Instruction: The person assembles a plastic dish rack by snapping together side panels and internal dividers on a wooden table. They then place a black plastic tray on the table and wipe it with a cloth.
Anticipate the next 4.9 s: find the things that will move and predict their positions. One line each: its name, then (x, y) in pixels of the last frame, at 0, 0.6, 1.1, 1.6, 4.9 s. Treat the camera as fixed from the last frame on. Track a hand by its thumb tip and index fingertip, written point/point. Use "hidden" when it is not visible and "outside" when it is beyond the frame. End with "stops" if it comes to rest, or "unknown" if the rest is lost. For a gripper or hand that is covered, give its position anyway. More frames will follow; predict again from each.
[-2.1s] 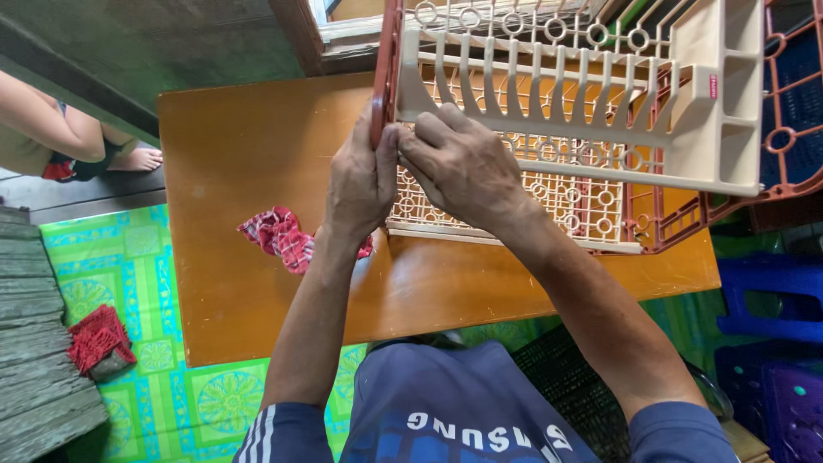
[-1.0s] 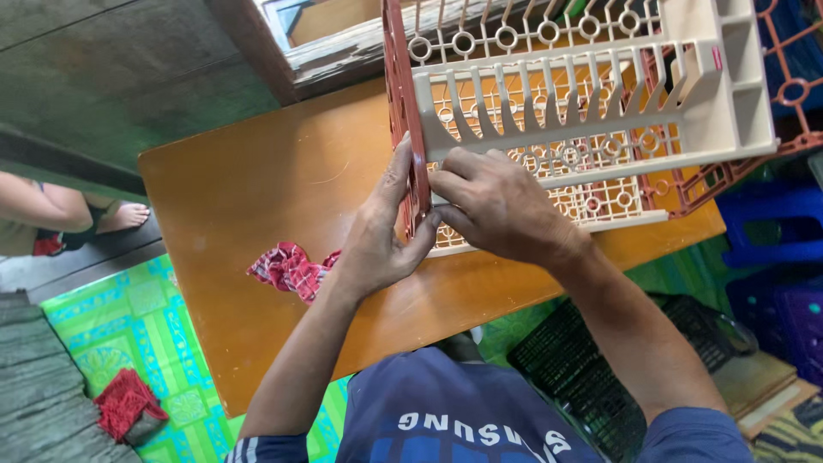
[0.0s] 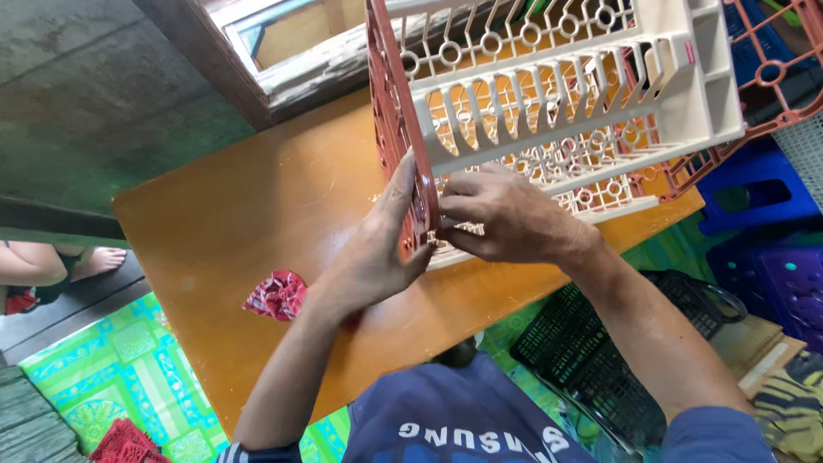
beige plastic plate tray with cutlery compartments: (572, 87) (543, 87) (542, 85) (542, 87) hidden
dish rack frame with red-brown sides and beige base: (534, 148) (511, 146) (506, 146) (507, 148) (466, 142)
left hand: (424, 246)/(406, 155) outside outside/(324, 16) outside/(315, 24) unknown
right hand: (441, 239)/(438, 223) (343, 39)/outside (328, 40)/(337, 33) (331, 47)/(347, 40) outside

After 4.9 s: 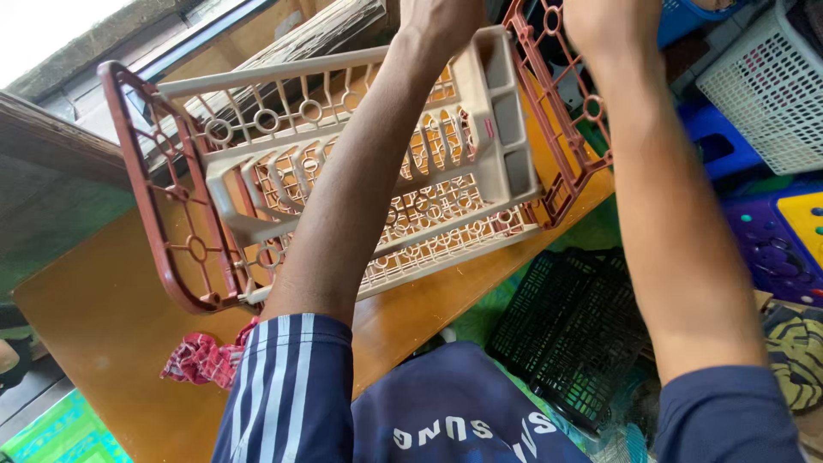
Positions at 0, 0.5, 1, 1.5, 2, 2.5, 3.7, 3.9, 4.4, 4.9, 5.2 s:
beige plastic plate tray with cutlery compartments: hidden (396, 142) (391, 144) (413, 157) (409, 165) (419, 157) (428, 156) (418, 168) (409, 180) stops
dish rack frame with red-brown sides and beige base: (386, 186) (405, 189) (402, 196) (403, 210) (415, 203) (421, 203) (430, 201) (420, 203) (416, 214) (422, 224) (422, 220)
right hand: outside/(577, 3) (389, 161)/(392, 110) (256, 80)/(285, 76) (264, 87)/(289, 76) (466, 184)/(473, 195) (423, 219)/(418, 208) (435, 220)/(429, 213) (425, 235)/(418, 225) (412, 251)/(405, 244) (425, 242)/(415, 232) (427, 259)/(399, 281)

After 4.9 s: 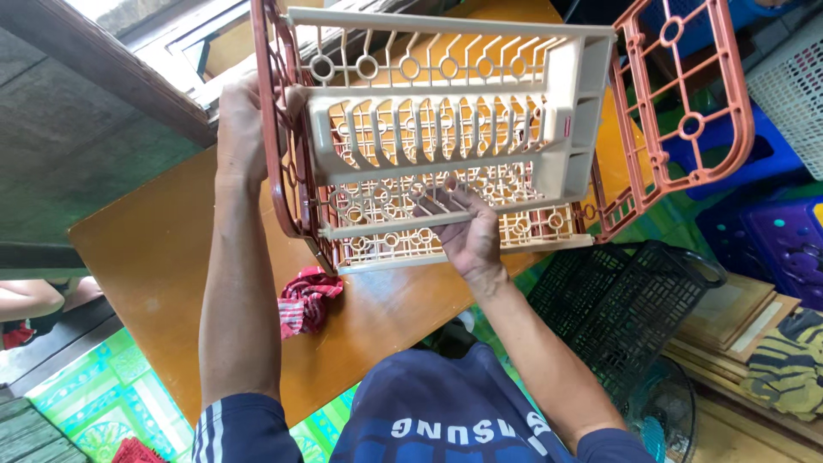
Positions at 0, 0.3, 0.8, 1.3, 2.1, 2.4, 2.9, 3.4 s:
beige plastic plate tray with cutlery compartments: (450, 129) (449, 126) (450, 120) (445, 118) (470, 132) (468, 133) (480, 129) (485, 124)
dish rack frame with red-brown sides and beige base: (457, 174) (455, 171) (451, 170) (440, 166) (464, 174) (465, 177) (472, 178) (469, 171)
left hand: (302, 82)/(304, 89) (300, 74)/(296, 76) (283, 64)/(291, 61) (283, 61)/(290, 75) (302, 34)/outside (275, 27)/(270, 7) (313, 34)/outside (308, 4)/outside
right hand: (460, 189)/(449, 180) (464, 201)/(434, 227) (315, 166)/(274, 84) (318, 155)/(287, 95) (307, 30)/(304, 12) (309, 23)/(326, 31) (302, 14)/(327, 24) outside

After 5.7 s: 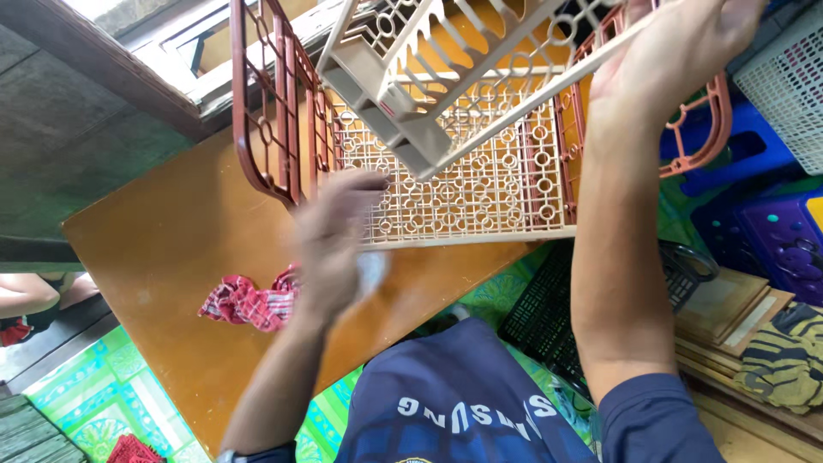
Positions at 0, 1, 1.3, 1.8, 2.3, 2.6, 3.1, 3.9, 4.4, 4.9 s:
beige plastic plate tray with cutlery compartments: (469, 58) (466, 109) (453, 117) (433, 128) (422, 131) (442, 124) (460, 125) (471, 125) (420, 60) (450, 65)
dish rack frame with red-brown sides and beige base: (450, 167) (450, 167) (450, 167) (450, 167) (450, 167) (461, 165) (484, 152) (467, 155) (426, 88) (456, 87)
left hand: (368, 211)/(371, 185) (341, 180)/(336, 168) (336, 187)/(321, 172) (346, 219)/(343, 214) (315, 234)/(336, 226) (322, 229)/(300, 231) (338, 194)/(321, 185) (327, 181)/(321, 173) (222, 30)/(206, 3) outside
right hand: outside (571, 146)/(574, 136) (568, 165)/(564, 157) (549, 193)/(551, 178) (510, 226)/(501, 221) (789, 134)/(739, 131) (758, 57)/(774, 25) (462, 67)/(474, 66) outside (477, 65)/(475, 49)

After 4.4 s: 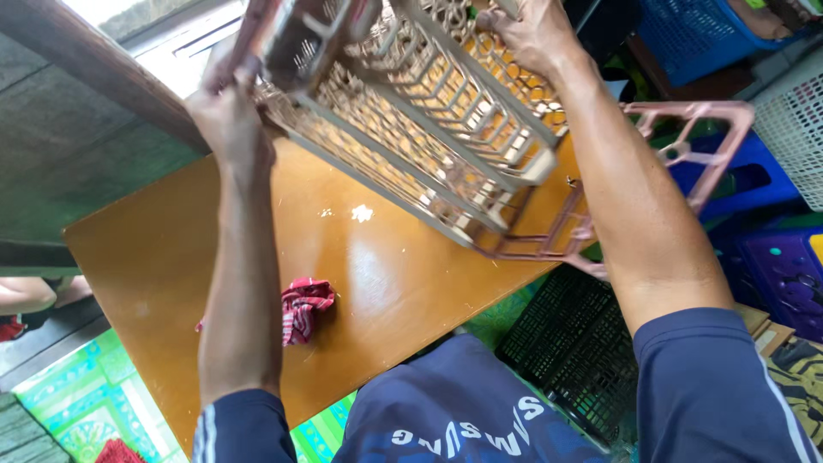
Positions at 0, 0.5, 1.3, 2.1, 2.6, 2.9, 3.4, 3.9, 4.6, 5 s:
beige plastic plate tray with cutlery compartments: (431, 90) (459, 97) (450, 138) (453, 213) (459, 194) (460, 187) (470, 196) (486, 197) (492, 198) (486, 202)
dish rack frame with red-brown sides and beige base: (431, 116) (457, 116) (471, 159) (509, 188) (481, 178) (476, 178) (508, 174) (514, 171) stops
left hand: (256, 57)/(245, 34) outside/(298, 1) (363, 96)/(357, 71) (393, 153)/(366, 60) (325, 159)/(322, 142) (379, 247)/(382, 205) (458, 236)/(463, 220) (438, 197)/(449, 183) (440, 209)/(446, 193) (430, 233)/(438, 226)
right hand: (487, 16)/(483, 6) (483, 97)/(482, 83) (493, 176)/(493, 162) (520, 211)/(520, 197) (511, 213)/(510, 199) (511, 211)/(508, 195) (512, 216)/(511, 202) (523, 210)/(519, 205) (521, 217)/(521, 201) (514, 222)/(518, 234)

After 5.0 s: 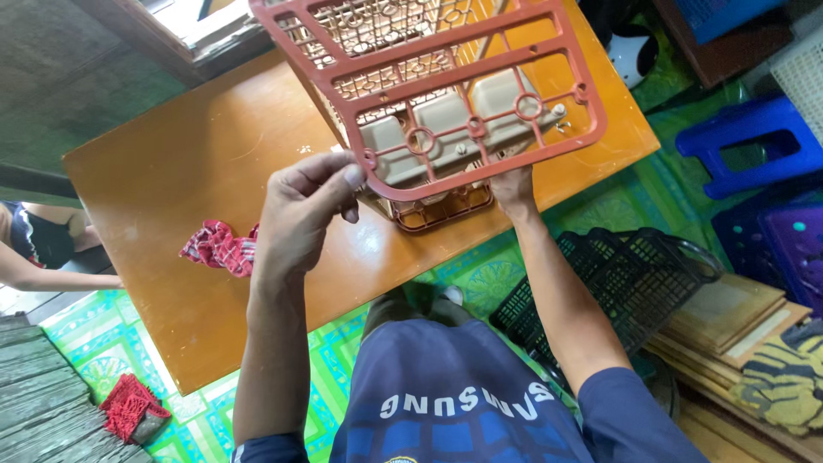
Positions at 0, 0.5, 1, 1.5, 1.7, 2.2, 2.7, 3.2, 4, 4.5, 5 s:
beige plastic plate tray with cutlery compartments: (453, 139) (474, 136) (482, 143) (467, 150) (460, 147) (460, 144) (454, 143) (448, 140) (468, 150) (468, 155) (470, 148)
dish rack frame with red-brown sides and beige base: (437, 90) (441, 88) (455, 92) (430, 100) (428, 102) (434, 114) (440, 116) (425, 113) (444, 116) (439, 120) (442, 114)
left hand: (353, 174)/(366, 165) (370, 192)/(379, 163) (389, 185)/(398, 167) (351, 187)/(380, 176) (364, 183)/(381, 173) (363, 217)/(362, 209) (396, 234)/(385, 204) (395, 232)/(394, 215) (337, 166)/(362, 146) (385, 175)/(398, 170) (377, 175)/(395, 174)
right hand: (483, 159)/(488, 172) (498, 156)/(498, 149) (512, 158)/(515, 152) (502, 155)/(501, 149) (497, 154)/(496, 151) (494, 153)/(497, 130) (488, 150)/(485, 152) (485, 155)/(480, 148) (502, 164)/(496, 155) (503, 168)/(501, 149) (624, 112)/(585, 99)

